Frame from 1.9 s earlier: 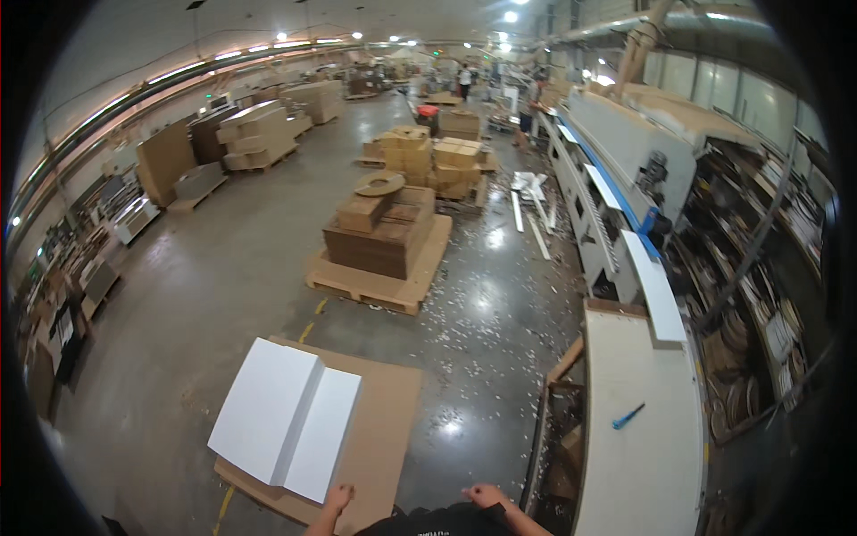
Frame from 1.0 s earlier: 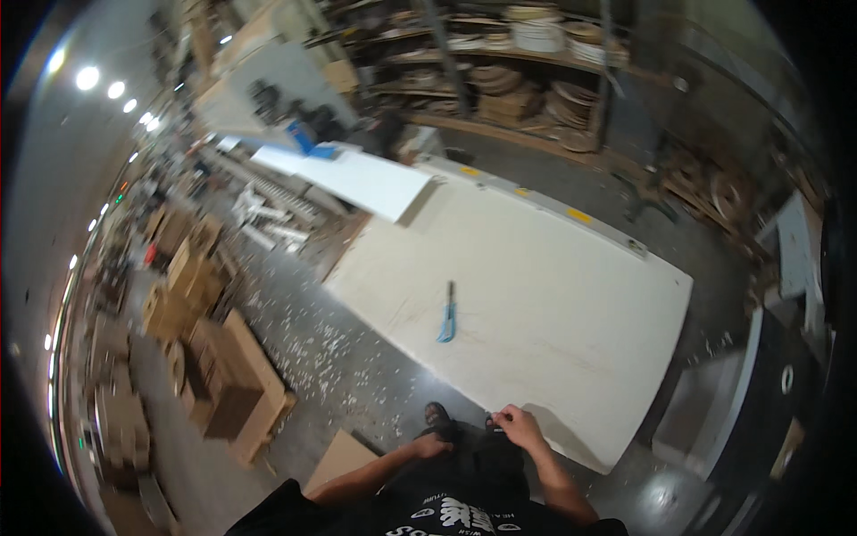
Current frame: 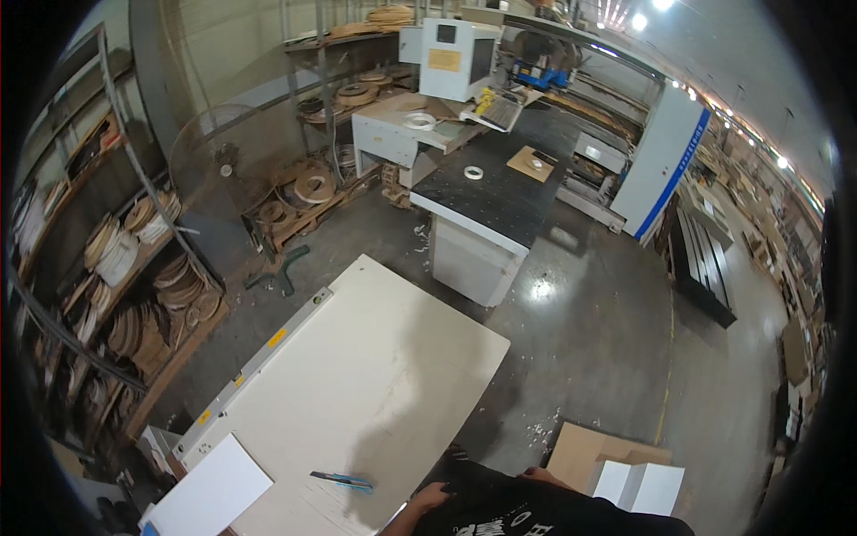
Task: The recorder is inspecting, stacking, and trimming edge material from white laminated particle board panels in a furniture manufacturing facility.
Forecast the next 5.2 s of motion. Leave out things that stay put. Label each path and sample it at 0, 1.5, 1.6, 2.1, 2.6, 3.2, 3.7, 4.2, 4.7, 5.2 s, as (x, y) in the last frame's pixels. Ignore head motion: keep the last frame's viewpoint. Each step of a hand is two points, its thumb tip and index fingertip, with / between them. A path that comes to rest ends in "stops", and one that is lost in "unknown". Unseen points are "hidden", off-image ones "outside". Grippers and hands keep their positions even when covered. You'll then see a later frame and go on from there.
blue utility knife: (344, 480) (344, 480) (344, 480) (344, 480) (344, 480) (344, 480) (344, 480) (344, 480) (344, 480) (326, 526)
white laminated panel: (212, 490) (212, 490) (212, 490) (217, 478) (210, 483) (232, 464) (264, 435) (357, 435) (343, 455) (324, 487)
left hand: (457, 494)/(454, 489) (360, 533)/outside (355, 523)/(352, 529) (272, 425)/(242, 422) (242, 476)/(214, 465) (216, 457)/(202, 449) (238, 432)/(227, 425) (351, 434)/(338, 427) (354, 477)/(334, 484) (340, 526)/outside
right hand: (513, 475)/(521, 479) (485, 470)/(483, 478) (479, 474)/(478, 479) (491, 477)/(496, 472) (524, 509)/(524, 507) (530, 498)/(532, 499) (524, 507)/(526, 503) (368, 423)/(355, 402) (377, 430)/(378, 420) (389, 431)/(394, 420)

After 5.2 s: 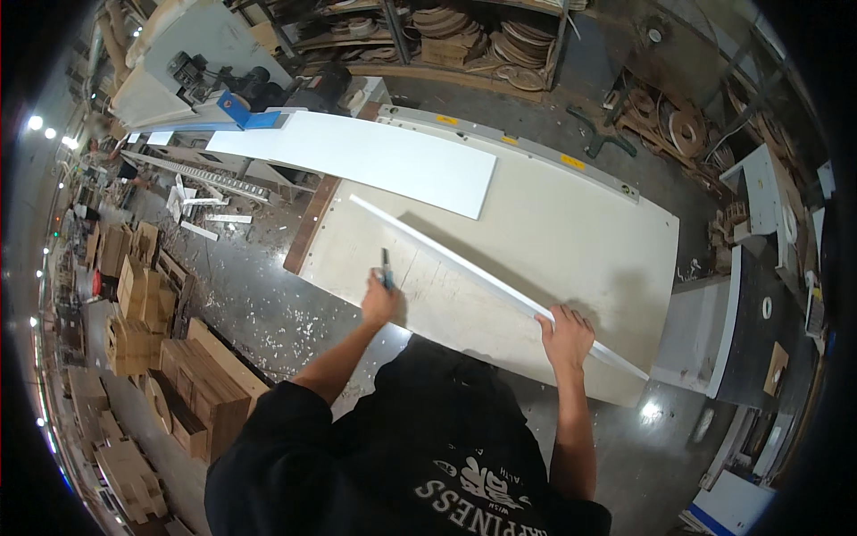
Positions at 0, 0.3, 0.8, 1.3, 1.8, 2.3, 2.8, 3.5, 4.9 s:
blue utility knife: (387, 273) (336, 242) (329, 253) stops
white laminated panel: (489, 281) (463, 286) (451, 286) (482, 297) (515, 313) (505, 315) (516, 314) (498, 306) (459, 288)
white laminated panel: (375, 154) (375, 154) (375, 154) (451, 161) (545, 228) (579, 346) (591, 349) (573, 341) (457, 278)
left hand: (393, 287)/(370, 268) (340, 255)/(319, 242) (346, 153)/(340, 146) (482, 162)/(475, 144) (491, 182)/(483, 183) (457, 305)/(466, 279) (341, 238)/(330, 210) (299, 206)/(311, 203) (316, 213)/(322, 199)
right hand: (540, 316)/(554, 317) (529, 320)/(542, 316) (527, 327)/(539, 319) (527, 333)/(537, 312) (515, 318)/(534, 283) (512, 314)/(530, 287) (619, 353)/(635, 350) (624, 359)/(619, 339) (634, 360)/(629, 352)

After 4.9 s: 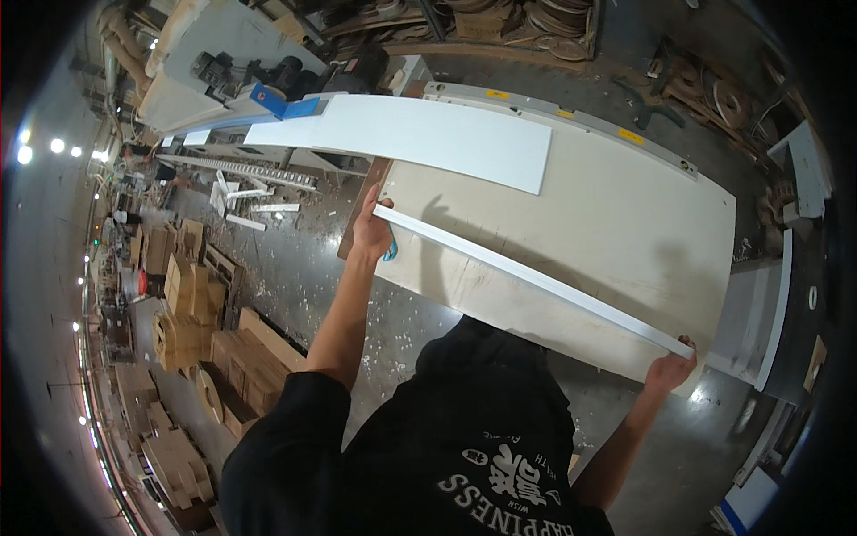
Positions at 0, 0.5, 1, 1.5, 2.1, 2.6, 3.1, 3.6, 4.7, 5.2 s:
white laminated panel: (529, 277) (520, 277) (498, 272) (502, 306) (510, 305) (530, 298) (565, 298) (561, 295) (529, 289) (523, 284)
white laminated panel: (532, 271) (522, 270) (500, 264) (504, 298) (512, 294) (534, 290) (568, 292) (563, 290) (532, 282) (525, 277)
white laminated panel: (431, 135) (431, 135) (431, 135) (431, 135) (431, 135) (547, 153) (634, 247) (644, 316) (541, 270) (522, 259)
left hand: (372, 201)/(377, 186) (373, 206)/(389, 197) (375, 208)/(390, 199) (388, 190)/(391, 199) (456, 133)/(456, 128) (504, 132)/(492, 116) (531, 177)/(512, 174) (473, 249)/(474, 238) (388, 219)/(378, 209) (390, 215)/(383, 203)
right hand: (693, 352)/(689, 343) (692, 353)/(715, 352) (582, 322)/(608, 308) (595, 332)/(611, 321) (595, 337)/(608, 319) (572, 329)/(595, 315) (564, 309)/(594, 292) (567, 305)/(607, 277) (657, 357)/(696, 346) (661, 359)/(698, 348)

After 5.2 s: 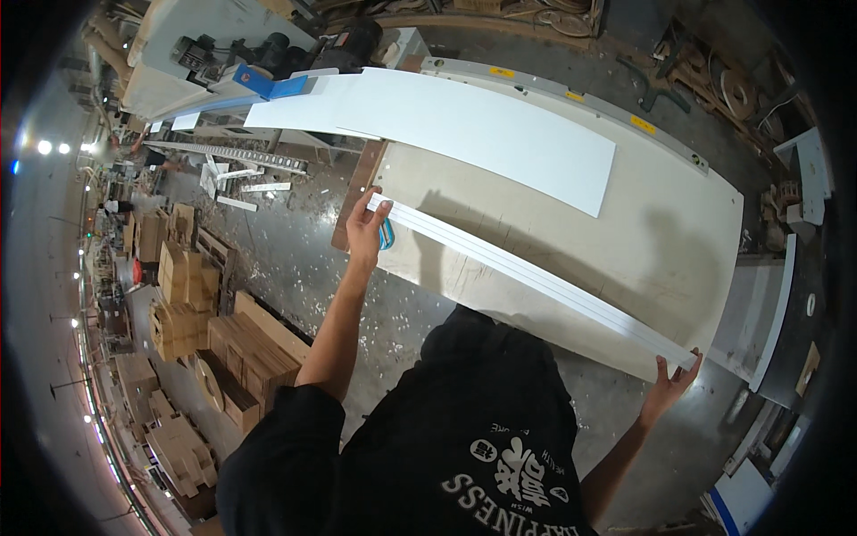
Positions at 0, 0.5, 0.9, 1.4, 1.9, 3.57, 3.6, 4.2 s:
white laminated panel: (529, 280) (525, 297) (516, 309) (542, 308) (578, 299) (561, 292) (560, 292) (556, 286)
white laminated panel: (532, 273) (527, 289) (520, 302) (546, 300) (581, 293) (564, 285) stops
white laminated panel: (534, 267) (530, 281) (522, 291) (538, 286) (571, 277) (557, 276) stops
white laminated panel: (471, 129) (471, 129) (531, 135) (580, 185) (635, 300) (625, 307) (622, 307) (602, 290)
left hand: (386, 203)/(379, 189) (384, 159)/(377, 156) (511, 132)/(505, 101) (552, 124)/(531, 116) (541, 217)/(521, 209) (363, 181)/(356, 173) (362, 182)/(355, 173) (365, 186)/(368, 175)
right hand: (663, 358)/(699, 351) (602, 339)/(634, 294) (594, 351)/(606, 328) (584, 340)/(602, 321) (583, 313)/(629, 275) (655, 354)/(697, 340) (655, 354)/(694, 339) (661, 356)/(696, 340)

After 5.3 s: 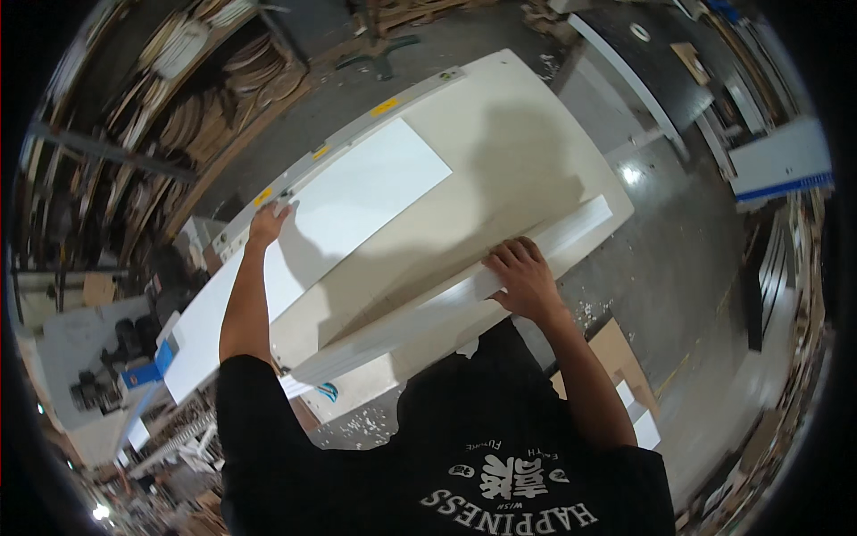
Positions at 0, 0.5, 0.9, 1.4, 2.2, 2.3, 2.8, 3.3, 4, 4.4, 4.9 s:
white laminated panel: (449, 308) (472, 287) (469, 285) (463, 292) (448, 310) (452, 300) (456, 306) (486, 286) (520, 252) (595, 165) (595, 144)
white laminated panel: (446, 303) (470, 281) (467, 280) (460, 287) (445, 305) (449, 295) (453, 301) (482, 280) (515, 243) (519, 242) (524, 241)
white laminated panel: (443, 297) (469, 277) (464, 275) (457, 282) (442, 301) (446, 290) (451, 296) (481, 275) (513, 237) (516, 236) (520, 234)
white laminated panel: (439, 291) (467, 271) (461, 270) (454, 277) (439, 296) (443, 285) (449, 290) (477, 270) (510, 232) (512, 230) (517, 228)
white laminated panel: (335, 214) (485, 218) (560, 255) (526, 262) (432, 311) (441, 278) (447, 286) (495, 261) (662, 188) (628, 192) (582, 198)
left hand: (290, 207)/(275, 201) (359, 209)/(347, 221) (421, 293)/(411, 286) (286, 368)/(259, 362) (305, 363)/(267, 369) (339, 349)/(289, 347) (464, 312)/(435, 293) (483, 299)/(458, 266) (495, 289)/(471, 253) (606, 233)/(576, 186) (562, 261)/(495, 219)
right hand: (493, 293)/(491, 259) (485, 296)/(483, 259) (480, 294)/(480, 233) (569, 247)/(581, 183) (586, 237)/(592, 180) (587, 238)/(594, 182) (589, 240)/(595, 186) (578, 242)/(591, 186) (572, 278)/(578, 261) (547, 263)/(529, 239) (666, 180)/(643, 115)

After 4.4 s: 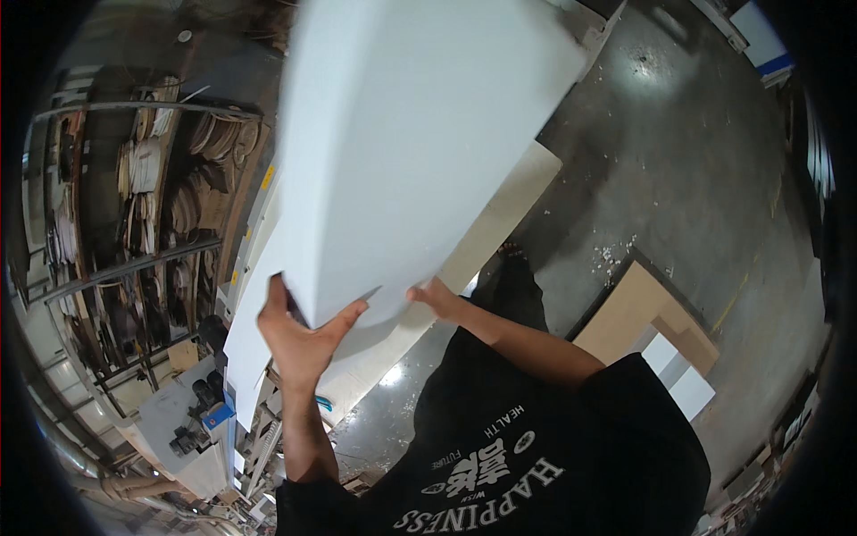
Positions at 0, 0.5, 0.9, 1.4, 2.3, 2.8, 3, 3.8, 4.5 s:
white laminated panel: (415, 161) (198, 320) (375, 310) (458, 281) (450, 255) (460, 246) (455, 245) (446, 232) (443, 240)
white laminated panel: (374, 279) (364, 286) (354, 292) (452, 278) (443, 253) (452, 244) (447, 243) (437, 229) (434, 237)
white laminated panel: (369, 274) (358, 281) (348, 287) (446, 276) (436, 251) (445, 243) (441, 242) (430, 228) (427, 237)
white laminated panel: (363, 270) (352, 276) (341, 282) (440, 273) (429, 250) (438, 242) (433, 241) (422, 225) (420, 235)
white laminated panel: (356, 265) (341, 269) (328, 272) (431, 270) (423, 248) (429, 239) (427, 240) (415, 224) (413, 235)
left hand: (363, 302)/(306, 268) (240, 392)/(230, 352) (407, 313)/(399, 290) (490, 345)/(481, 344) (400, 402)/(380, 407) (400, 416)/(385, 409) (397, 416)/(384, 408) (389, 424)/(375, 410) (391, 414)/(376, 409)
right hand: (401, 295)/(396, 263) (294, 284)/(278, 170) (385, 257)/(335, 202) (475, 231)/(422, 216) outside (476, 31)/(462, 18) (468, 33)/(457, 25) stops

